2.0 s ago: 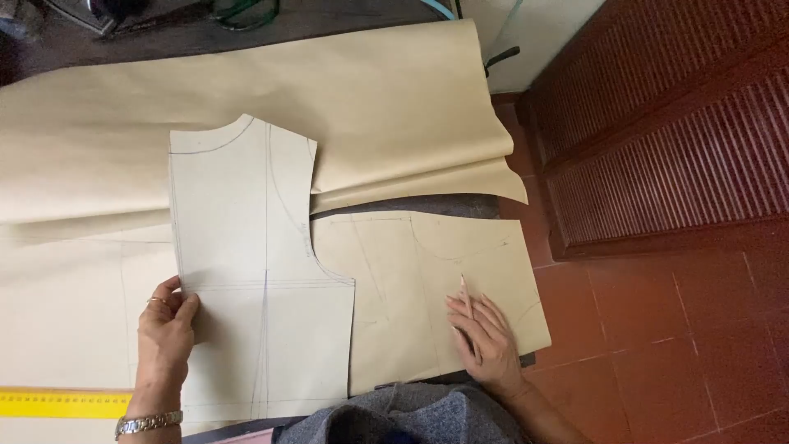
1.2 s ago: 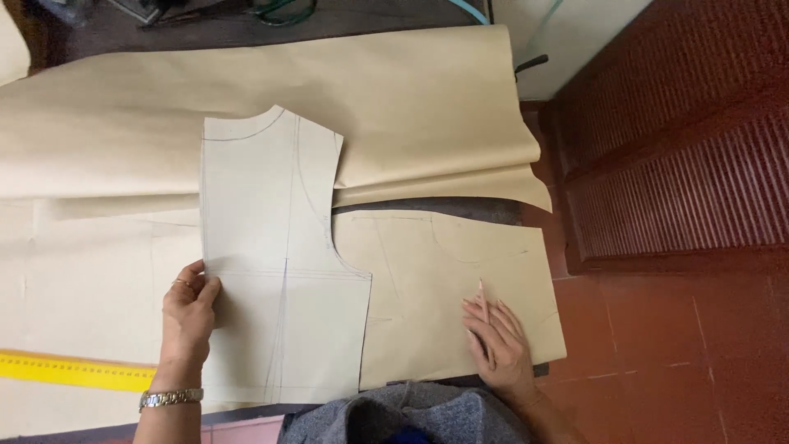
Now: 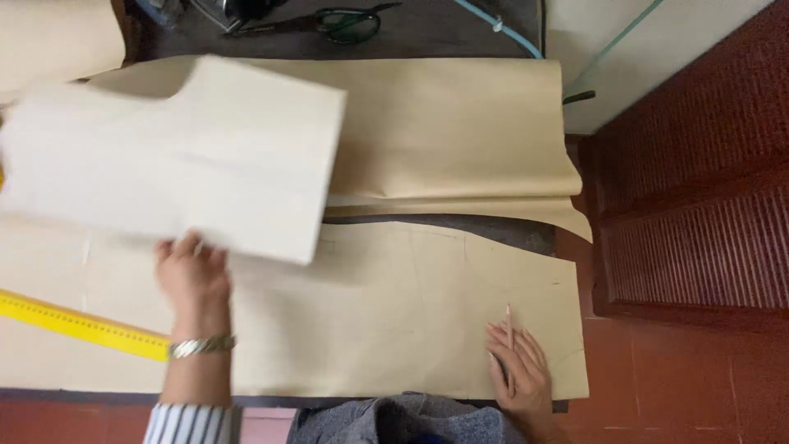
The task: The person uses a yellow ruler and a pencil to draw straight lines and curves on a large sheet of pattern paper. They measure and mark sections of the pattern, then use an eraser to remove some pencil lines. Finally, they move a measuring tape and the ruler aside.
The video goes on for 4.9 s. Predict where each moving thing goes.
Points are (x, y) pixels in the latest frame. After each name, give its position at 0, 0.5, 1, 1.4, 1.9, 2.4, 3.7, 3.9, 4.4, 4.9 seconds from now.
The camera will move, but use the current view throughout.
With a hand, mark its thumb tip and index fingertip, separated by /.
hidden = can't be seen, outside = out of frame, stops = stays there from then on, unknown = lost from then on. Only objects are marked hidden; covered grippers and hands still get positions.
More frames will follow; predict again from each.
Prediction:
white bodice pattern piece: (179, 166) (300, 71) (375, 170) stops
wooden pencil: (510, 348) (510, 348) (509, 349) (509, 332) (483, 328) (506, 330) (507, 331) (510, 329) (439, 330) (480, 341)
yellow ruler: (76, 326) (76, 326) (76, 326) (76, 326) (76, 326) (76, 326) (87, 319) (143, 316) (280, 349) (322, 353)
left hand: (203, 240)/(171, 250) (321, 137)/(302, 136) (361, 267)/(355, 229) (370, 324)/(363, 279) (372, 322)/(365, 279) (370, 321)/(363, 280) (131, 319)/(115, 336) (197, 317)/(185, 334) (370, 358)/(382, 378) (333, 362)/(332, 331)
right hand: (491, 357)/(484, 346) (493, 359)/(485, 346) (491, 358)/(484, 348) (502, 347)/(481, 324) (467, 337)/(457, 323) (488, 339)/(478, 329) (490, 340)/(480, 333) (487, 338)/(478, 325) (428, 364)/(414, 340) (468, 368)/(451, 352)

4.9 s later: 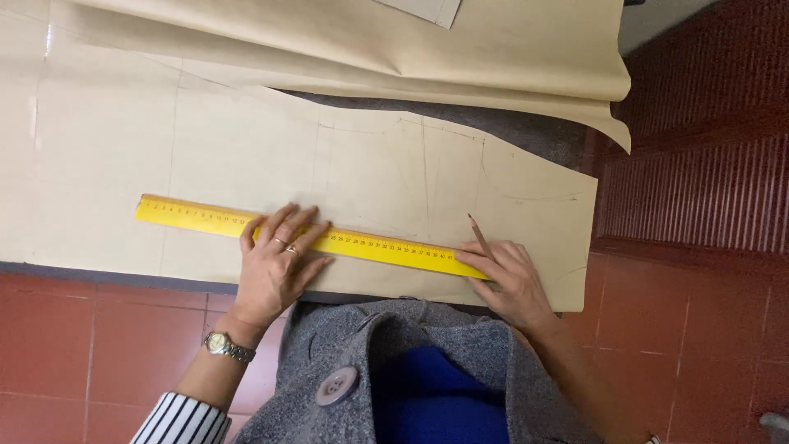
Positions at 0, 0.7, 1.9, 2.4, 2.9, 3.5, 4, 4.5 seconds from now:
wooden pencil: (486, 248) (511, 248) (515, 247) stops
right hand: (469, 274)/(455, 256) (468, 269)/(474, 250) (469, 268)/(477, 250) stops

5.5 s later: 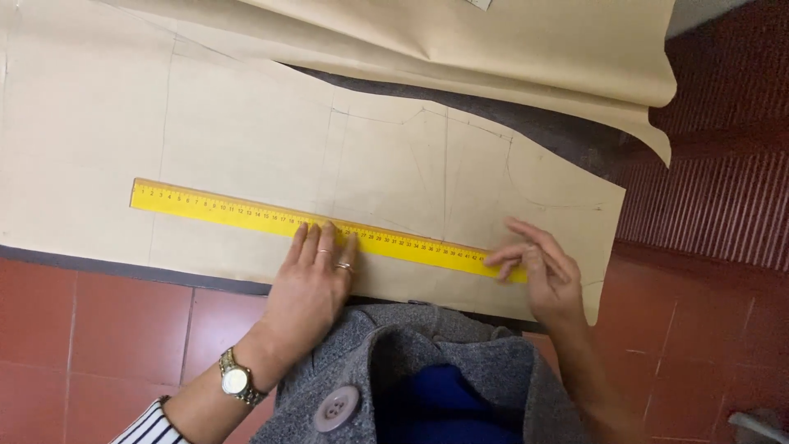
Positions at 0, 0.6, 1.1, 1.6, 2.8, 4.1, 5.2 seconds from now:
wooden pencil: (542, 255) (492, 246) (481, 244) (511, 241) (502, 271) (511, 272) (510, 272)
yellow ruler: (327, 231) (324, 229) (324, 229) (323, 229) (341, 227) (337, 217) (338, 217)
left hand: (344, 270)/(355, 241) (369, 270)/(398, 242) (369, 270)/(398, 241) (369, 271)/(396, 242) (357, 251)/(361, 221) (348, 231)/(360, 218) (349, 232)/(361, 219)
right hand: (533, 249)/(510, 225) (474, 245)/(460, 243) (462, 241)/(448, 241) (486, 231)/(475, 244) (472, 284)/(476, 267) (476, 280)/(485, 268) (477, 279)/(487, 266)

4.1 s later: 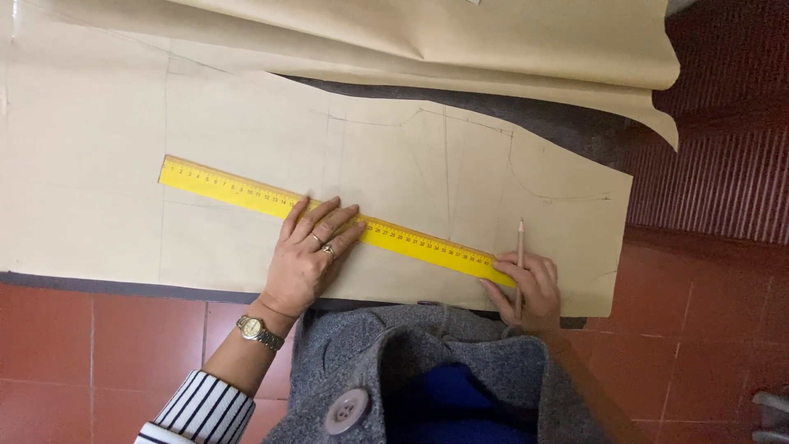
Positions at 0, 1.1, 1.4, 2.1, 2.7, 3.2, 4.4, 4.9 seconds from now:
yellow ruler: (341, 223) (343, 223) (343, 223) (343, 223) (341, 223) (342, 223) (340, 231) (337, 244)
left hand: (354, 237)/(365, 223) (355, 238)/(366, 224) (355, 238)/(364, 224) (355, 236)/(366, 224) (356, 237)/(365, 225) (356, 237)/(365, 226) (360, 246)/(363, 228) (366, 250)/(362, 239)

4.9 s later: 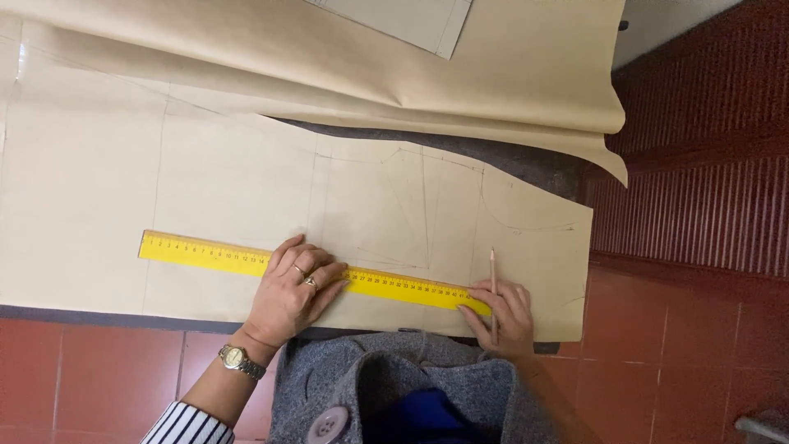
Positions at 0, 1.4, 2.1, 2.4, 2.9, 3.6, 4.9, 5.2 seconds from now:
wooden pencil: (493, 294) (499, 285) (545, 272) (624, 231) (501, 198) (430, 196) (430, 212) (430, 215)
yellow ruler: (320, 274) (308, 275) (305, 243) (325, 256) (311, 279) (325, 278) (321, 287) (321, 287)
left hand: (349, 279)/(344, 268) (354, 299)/(351, 271) (258, 259)/(271, 229) (439, 286)/(396, 260) (400, 306)/(358, 293) (402, 277)/(374, 284) (405, 284)/(373, 284) (405, 285)/(373, 285)
right hand: (462, 305)/(468, 294) (468, 292)/(475, 283) (533, 281)/(524, 273) (610, 233)/(593, 247) (487, 215)/(476, 211) (432, 212)/(420, 212) (430, 218)/(425, 224) (430, 220)/(425, 228)

